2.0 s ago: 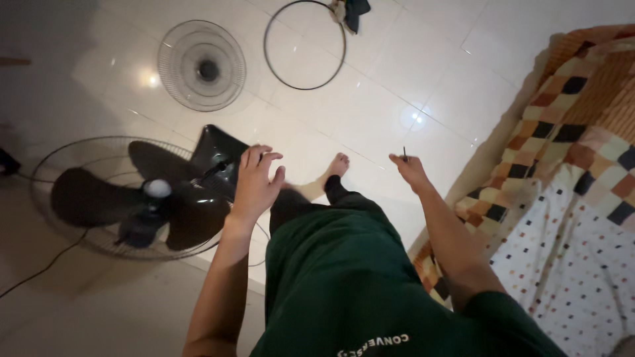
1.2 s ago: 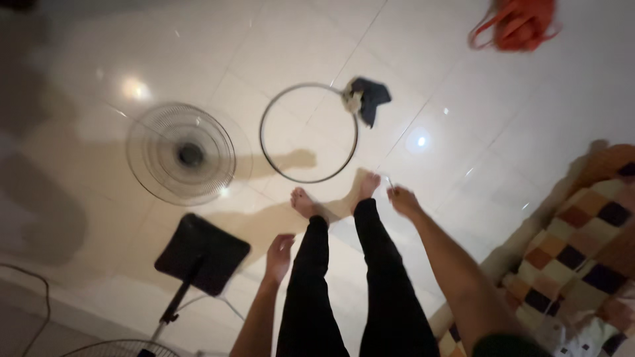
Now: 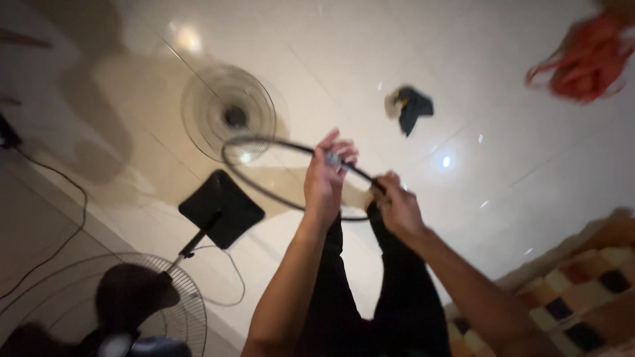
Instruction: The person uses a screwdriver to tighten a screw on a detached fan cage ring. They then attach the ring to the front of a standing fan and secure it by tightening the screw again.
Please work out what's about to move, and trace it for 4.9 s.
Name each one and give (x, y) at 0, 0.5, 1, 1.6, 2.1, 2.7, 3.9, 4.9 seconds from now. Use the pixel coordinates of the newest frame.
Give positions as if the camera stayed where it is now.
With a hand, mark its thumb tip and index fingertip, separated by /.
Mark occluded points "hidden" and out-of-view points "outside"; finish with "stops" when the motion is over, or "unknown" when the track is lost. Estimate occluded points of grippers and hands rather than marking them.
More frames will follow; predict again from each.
black fan cage ring: (304, 178) (299, 26) outside outside outside outside outside outside
yellow and black screwdriver: (380, 188) (423, 161) (410, 103) (425, 39) (452, 9) outside (436, 10) (440, 28)
left hand: (314, 149)/(336, 135) (325, 120)/(376, 122) (332, 40)/(349, 30) outside outside outside outside (372, 7)/outside
right hand: (379, 191)/(379, 176) (398, 178)/(423, 152) (391, 110)/(414, 82) (409, 54)/(433, 14) (426, 25)/outside (440, 19)/outside (428, 16)/outside (410, 40)/(419, 8)

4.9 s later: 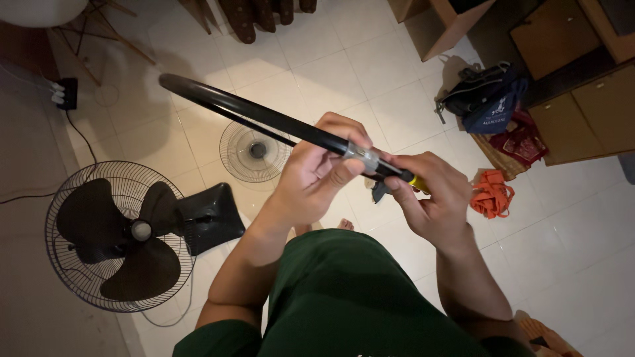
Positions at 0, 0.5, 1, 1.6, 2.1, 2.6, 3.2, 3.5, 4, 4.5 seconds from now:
black fan cage ring: (286, 129) (313, 146) (320, 137) (323, 177) (301, 151) (285, 146) (265, 143) (267, 146) (272, 142) (281, 145)
yellow and black screwdriver: (409, 178) (403, 177) (401, 177) (398, 185) (402, 171) (410, 173) (409, 170) (412, 169) stops
left hand: (357, 166)/(368, 146) (341, 157)/(355, 139) (331, 150)/(350, 141) (345, 177)/(357, 162) (354, 171)/(362, 155) (371, 184)/(372, 163) (371, 183)/(375, 164) (371, 183)/(378, 162) (368, 176)/(374, 155) (371, 174)/(374, 151)
right hand: (386, 177)/(396, 158) (401, 175)/(399, 162) (387, 183)/(399, 161) (393, 194)/(402, 176) (400, 180)/(410, 164) (402, 176)/(412, 159) (405, 171)/(411, 157) (408, 175)/(412, 152) (402, 172)/(409, 154) (404, 172)/(419, 158)

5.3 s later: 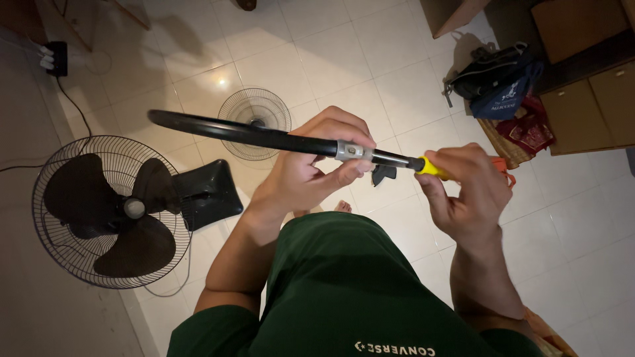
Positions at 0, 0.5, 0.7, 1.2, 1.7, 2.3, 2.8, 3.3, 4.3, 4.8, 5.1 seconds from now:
black fan cage ring: (285, 140) (279, 146) (282, 149) (280, 149) (278, 147) (286, 130) (282, 140) (288, 152) (306, 157) stops
left hand: (371, 170)/(369, 146) (373, 178)/(372, 154) (374, 181)/(372, 157) (372, 183)/(371, 160) (369, 178)/(367, 155) (369, 167)/(371, 146) (376, 169)/(375, 146) (375, 169)/(376, 147) (367, 174)/(367, 158) stops
right hand: (413, 167)/(428, 154) (413, 168)/(428, 160) (423, 171)/(424, 155) (417, 173)/(423, 157) (408, 172)/(423, 160) (405, 165)/(420, 147) (420, 163)/(421, 145) (416, 162)/(419, 146) (411, 178)/(429, 165) (411, 179)/(429, 161) (414, 182)/(429, 167)

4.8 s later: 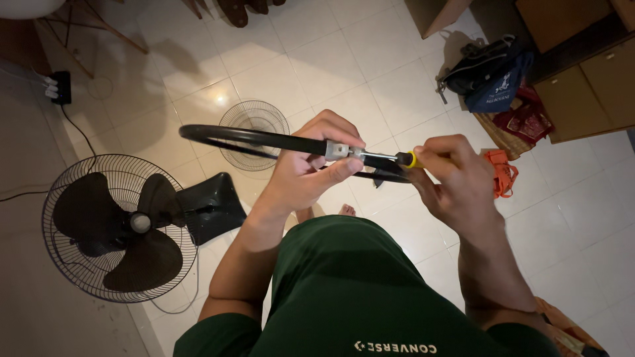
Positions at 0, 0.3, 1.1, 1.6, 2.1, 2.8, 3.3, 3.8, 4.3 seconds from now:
black fan cage ring: (298, 153) (298, 151) (300, 147) (298, 143) (291, 136) (297, 132) (296, 125) (269, 128) (257, 143)
yellow and black screwdriver: (406, 159) (405, 158) (403, 152) (404, 148) (405, 146) (404, 140) (400, 137) (403, 137) (402, 146)
left hand: (358, 165)/(357, 150) (358, 165)/(357, 148) (359, 159)/(358, 143) (360, 153)/(359, 139) (363, 151)/(360, 135) (362, 147)/(359, 130) (359, 142)/(359, 125) (371, 149)/(367, 127) (368, 160)/(367, 139)
right hand: (401, 167)/(415, 147) (404, 169)/(417, 153) (399, 163)/(405, 139) (401, 156)/(411, 137) (399, 151)/(411, 135) (399, 150)/(404, 127) (395, 144)/(398, 121) (391, 150)/(398, 125) (385, 150)/(392, 133)

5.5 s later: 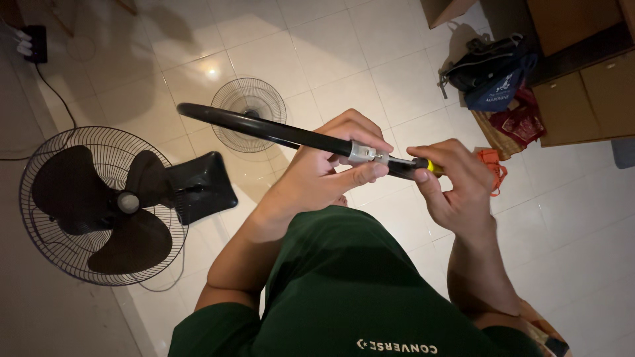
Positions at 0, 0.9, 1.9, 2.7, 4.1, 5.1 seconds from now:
black fan cage ring: (300, 139) (309, 148) (211, 169) (239, 170) (310, 164) (337, 166)
yellow and black screwdriver: (423, 164) (423, 171) (408, 158) (410, 166) (402, 188) (413, 189)
left hand: (384, 174)/(387, 152) (366, 160)/(387, 160) (392, 191)/(390, 172) (403, 198)/(399, 178) (347, 171)/(350, 155) (358, 159)/(362, 152)
right hand: (412, 164)/(413, 149) (404, 171)/(410, 155) (397, 166)/(409, 153) (402, 169)/(414, 157) (391, 192)/(406, 178) (400, 193)/(419, 177)

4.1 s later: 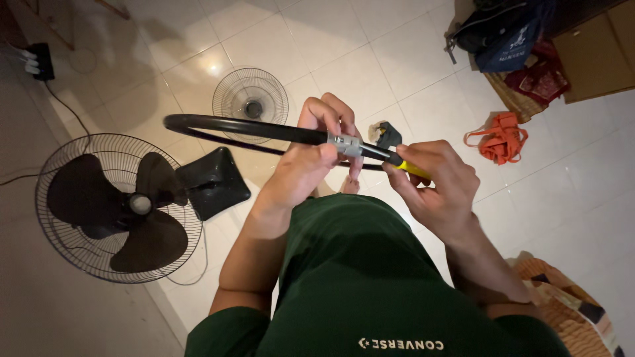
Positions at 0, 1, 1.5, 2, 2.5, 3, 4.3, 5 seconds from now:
black fan cage ring: (290, 145) (322, 145) (328, 141) (332, 141) (326, 137) (321, 77) (355, 157) (361, 153)
yellow and black screwdriver: (397, 161) (408, 161) (410, 155) (406, 150) (392, 135) (358, 142) (398, 122) (403, 137)
left hand: (329, 147)/(333, 131) (343, 134)/(349, 127) (343, 129)/(351, 122) (353, 124)/(364, 115) (341, 102)/(364, 97) (328, 91)/(352, 87) (348, 129)/(342, 112) (365, 140)/(357, 127)
right hand: (386, 166)/(400, 149) (396, 166)/(413, 147) (398, 160)/(418, 143) (395, 157)/(411, 137) (383, 139)/(397, 121) (347, 144)/(364, 133) (381, 130)/(372, 105) (380, 141)/(381, 116)

